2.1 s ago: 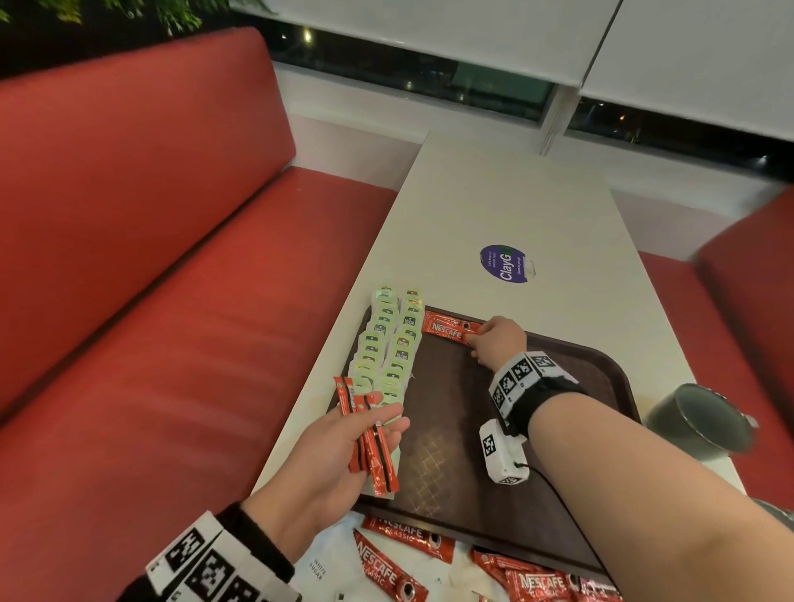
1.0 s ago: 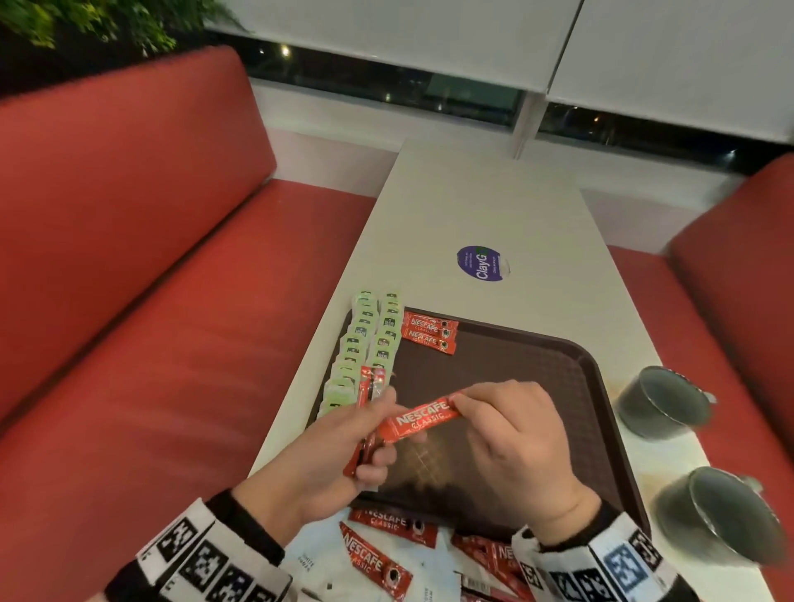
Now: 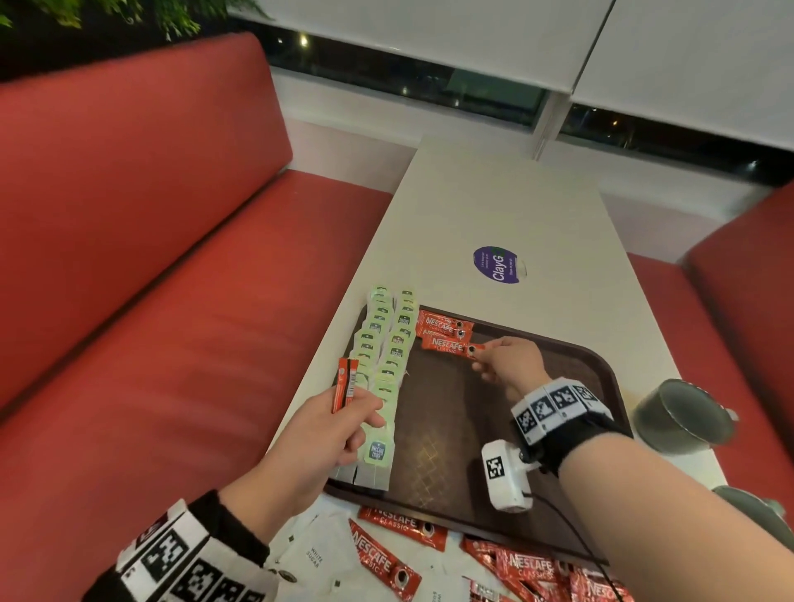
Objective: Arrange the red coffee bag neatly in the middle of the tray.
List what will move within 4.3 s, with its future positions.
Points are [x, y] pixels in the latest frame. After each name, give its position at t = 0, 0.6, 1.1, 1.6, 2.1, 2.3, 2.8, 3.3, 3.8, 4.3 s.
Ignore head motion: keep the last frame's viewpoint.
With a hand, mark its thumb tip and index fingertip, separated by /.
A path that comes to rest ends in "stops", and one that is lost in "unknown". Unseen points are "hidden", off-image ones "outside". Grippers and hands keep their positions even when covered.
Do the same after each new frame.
red Nescafe coffee sachet: [344, 387] [335, 393] [347, 418] [405, 434] [445, 416] [429, 375] [423, 339] [441, 351] [434, 343] [442, 353]
left hand: [377, 399]/[380, 408] [369, 404]/[371, 413] [365, 416]/[386, 402] [405, 454]/[421, 440] [427, 431]/[431, 448] [420, 408]/[440, 433] [420, 408]/[432, 421] [353, 436]/[364, 446] [338, 446]/[350, 455] [329, 477]/[340, 488]
right hand: [478, 353]/[481, 350] [464, 342]/[470, 343] [465, 345]/[476, 338] [420, 418]/[422, 413] [485, 412]/[489, 403] [469, 386]/[471, 372] [424, 356]/[418, 359] [454, 354]/[459, 355] [453, 334]/[450, 334] [390, 558]/[395, 544]

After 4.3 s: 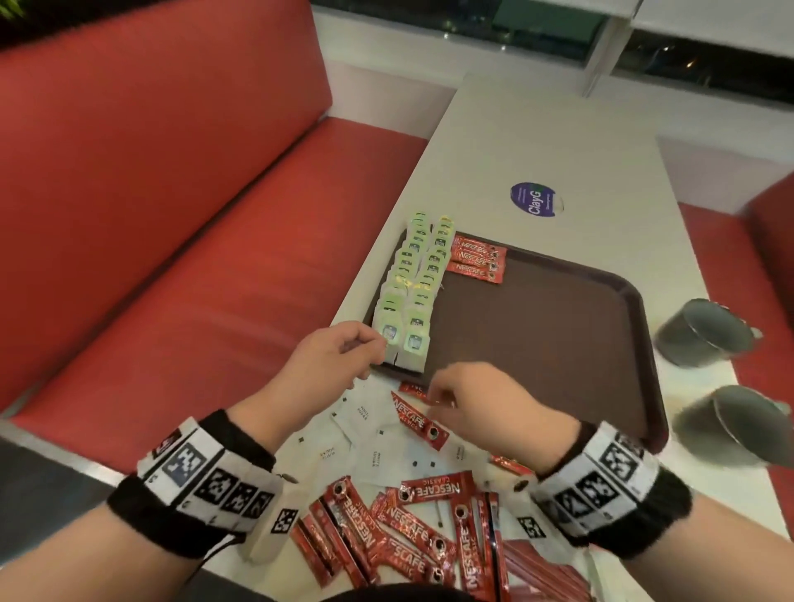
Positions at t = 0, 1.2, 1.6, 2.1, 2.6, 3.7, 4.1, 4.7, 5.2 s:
bunch of red coffee sachets: hidden hidden [428, 414] [434, 408] [421, 415] [508, 452] [667, 467] [563, 425] [466, 386]
red Nescafe coffee sachet: hidden hidden hidden hidden hidden hidden hidden [590, 426] [540, 413]
left hand: [379, 339]/[387, 347] [349, 435]/[354, 426] [441, 425]/[419, 447] [450, 410]/[430, 440] [436, 410]/[440, 424] [549, 469]/[522, 465] [705, 551]/[654, 473] [579, 438]/[582, 448] [510, 391]/[506, 400]
right hand: [426, 407]/[430, 402] [434, 418]/[431, 404] [454, 430]/[455, 425] [447, 420]/[466, 409] [499, 457]/[511, 426] [626, 481]/[619, 492] [655, 440]/[647, 442] [591, 464]/[593, 418] [603, 424]/[593, 416]

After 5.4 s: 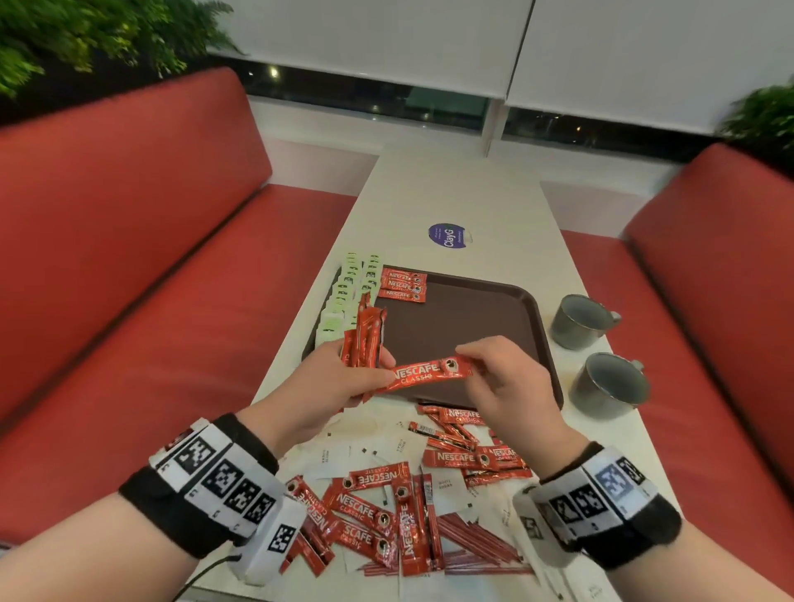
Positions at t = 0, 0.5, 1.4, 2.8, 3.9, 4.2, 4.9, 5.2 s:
bunch of red coffee sachets: [365, 338] [328, 341] [292, 338] [308, 337] [307, 329] [334, 321] [346, 319] [346, 300]
red Nescafe coffee sachet: [426, 371] [376, 370] [398, 291] [399, 295] [381, 277] [390, 274] stops
red Nescafe coffee sachet: hidden hidden hidden hidden hidden [343, 314] [376, 338] [369, 303]
left hand: [389, 377]/[390, 369] [350, 367]/[349, 362] [318, 347]/[319, 352] [331, 339]/[332, 335] [333, 328]/[332, 327] [360, 341]/[354, 337] [363, 339]/[355, 332] [372, 316]/[365, 300]
right hand: [469, 360]/[454, 353] [411, 366]/[411, 370] [416, 294]/[421, 291] [412, 294]/[426, 292] [379, 268]/[385, 272] [340, 318]/[348, 311] [395, 332]/[392, 313] [371, 319]/[371, 316]

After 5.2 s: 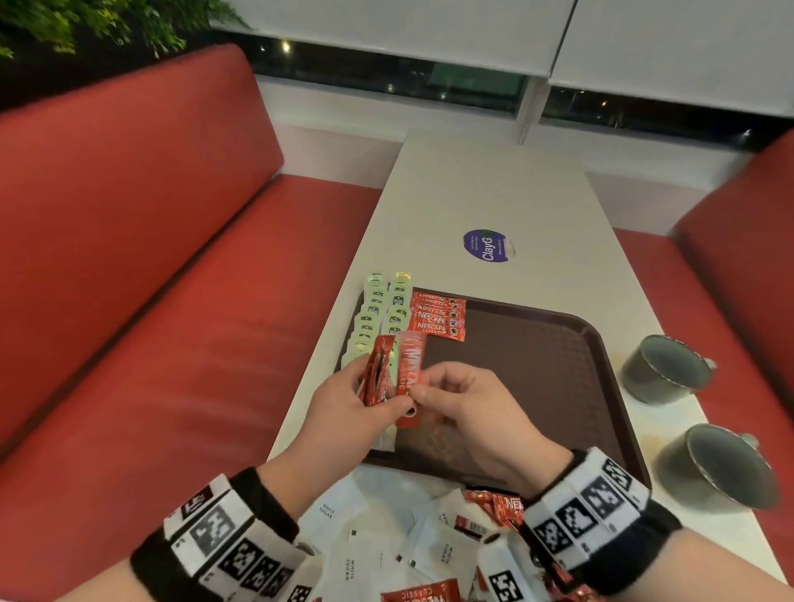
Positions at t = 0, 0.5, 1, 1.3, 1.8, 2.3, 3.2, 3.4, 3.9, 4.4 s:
bunch of red coffee sachets: [378, 370] [341, 383] [326, 386] [333, 394] [369, 400] [355, 390] [338, 397] [339, 395] [365, 416] [375, 392]
red Nescafe coffee sachet: [409, 377] [436, 334] [424, 328] [423, 327] [437, 332] [437, 332] hidden hidden hidden hidden
red Nescafe coffee sachet: hidden hidden hidden hidden [381, 400] [408, 365] [426, 334] [424, 334] [435, 343] [435, 343]
left hand: [413, 393]/[404, 372] [378, 400]/[364, 394] [366, 408]/[352, 403] [373, 400]/[368, 395] [416, 435]/[412, 424] [400, 419]/[392, 427] [373, 423]/[369, 416] [376, 422]/[370, 417] [395, 435]/[375, 429] [417, 441]/[388, 420]
right hand: [410, 394]/[412, 395] [447, 333]/[445, 335] [440, 319]/[438, 320] [435, 311]/[435, 312] [379, 415]/[389, 414] [413, 378]/[419, 375] [441, 330]/[444, 329] [437, 329]/[441, 327] [362, 386]/[376, 377] [458, 414]/[446, 412]

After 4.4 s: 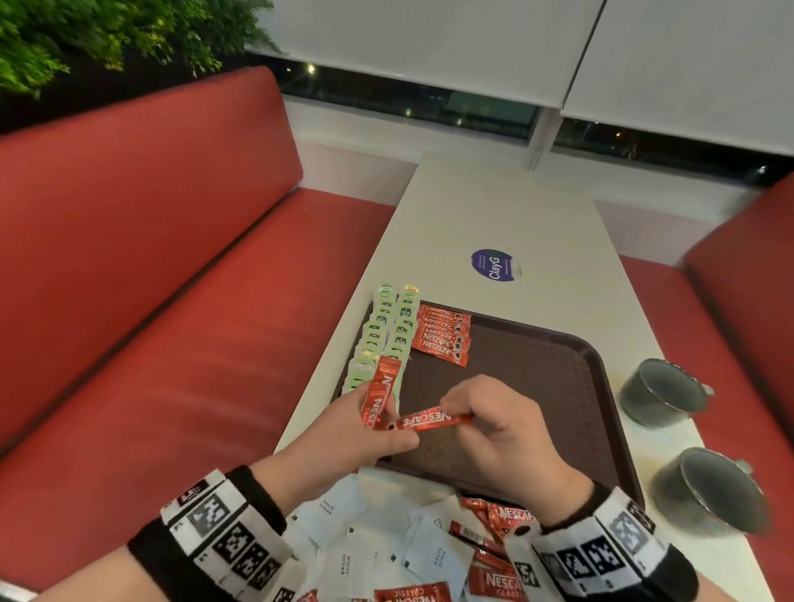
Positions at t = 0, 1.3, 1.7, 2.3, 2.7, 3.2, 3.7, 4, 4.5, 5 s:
bunch of red coffee sachets: [380, 392] [338, 389] [325, 389] [333, 385] [351, 411] hidden hidden hidden hidden hidden
red Nescafe coffee sachet: [429, 420] [433, 353] [430, 353] [427, 353] [431, 353] [439, 354] hidden hidden hidden hidden
red Nescafe coffee sachet: hidden hidden hidden hidden [360, 386] [380, 395] [438, 357] stops
red Nescafe coffee sachet: hidden hidden hidden hidden [347, 426] [365, 389] [347, 419] [351, 420] [369, 410] [411, 381]
left hand: [417, 440]/[391, 420] [369, 404]/[362, 410] [354, 406]/[350, 411] [362, 408]/[359, 403] [363, 421]/[378, 408] [385, 378]/[407, 356] [352, 388]/[365, 396] [360, 396]/[359, 402] [369, 407]/[368, 401] [374, 411]/[372, 388]
right hand: [457, 417]/[445, 413] [450, 356]/[450, 356] [444, 348]/[442, 349] [446, 347]/[443, 348] [381, 352]/[379, 353] [381, 407]/[381, 408] [462, 370]/[463, 368] [455, 367]/[456, 367] [449, 348]/[453, 348] [438, 388]/[442, 389]

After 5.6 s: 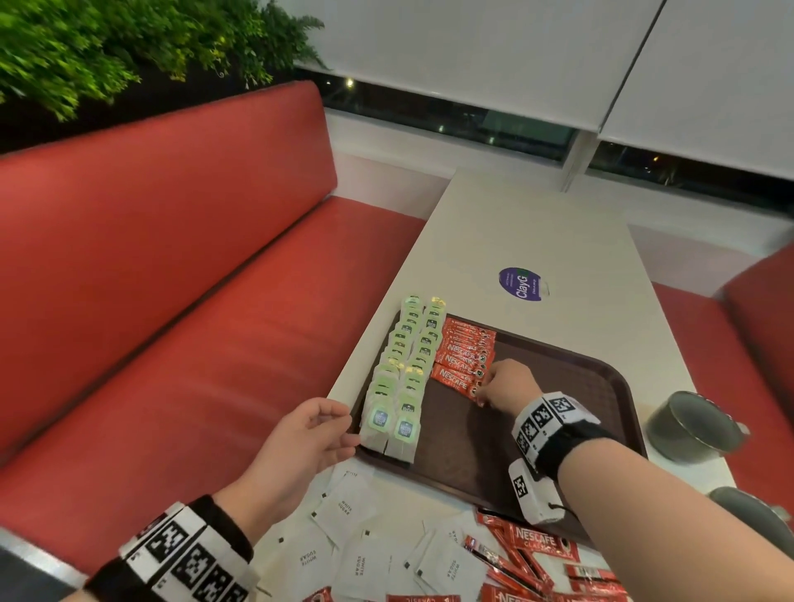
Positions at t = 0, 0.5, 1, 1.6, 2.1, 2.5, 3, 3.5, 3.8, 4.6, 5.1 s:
bunch of red coffee sachets: hidden hidden outside outside outside outside [538, 592] [608, 596] [577, 572] [533, 533] [480, 472]
red Nescafe coffee sachet: hidden hidden hidden hidden hidden hidden outside [644, 588] [596, 536] [583, 568] [509, 450]
left hand: [348, 420]/[349, 415] [358, 454]/[358, 452] [425, 567]/[431, 562] outside outside outside/[523, 565] [496, 578]/[517, 565] [590, 584]/[606, 586] [588, 546]/[590, 567] [548, 565]/[540, 534] [501, 497]/[500, 492]
right hand: [478, 396]/[484, 394] [499, 463]/[502, 471] outside outside/[530, 557] [571, 595]/[539, 563] [584, 587]/[572, 587] outside [646, 566]/[680, 563] [576, 514]/[595, 512] [586, 559]/[595, 543] [502, 454]/[501, 472]

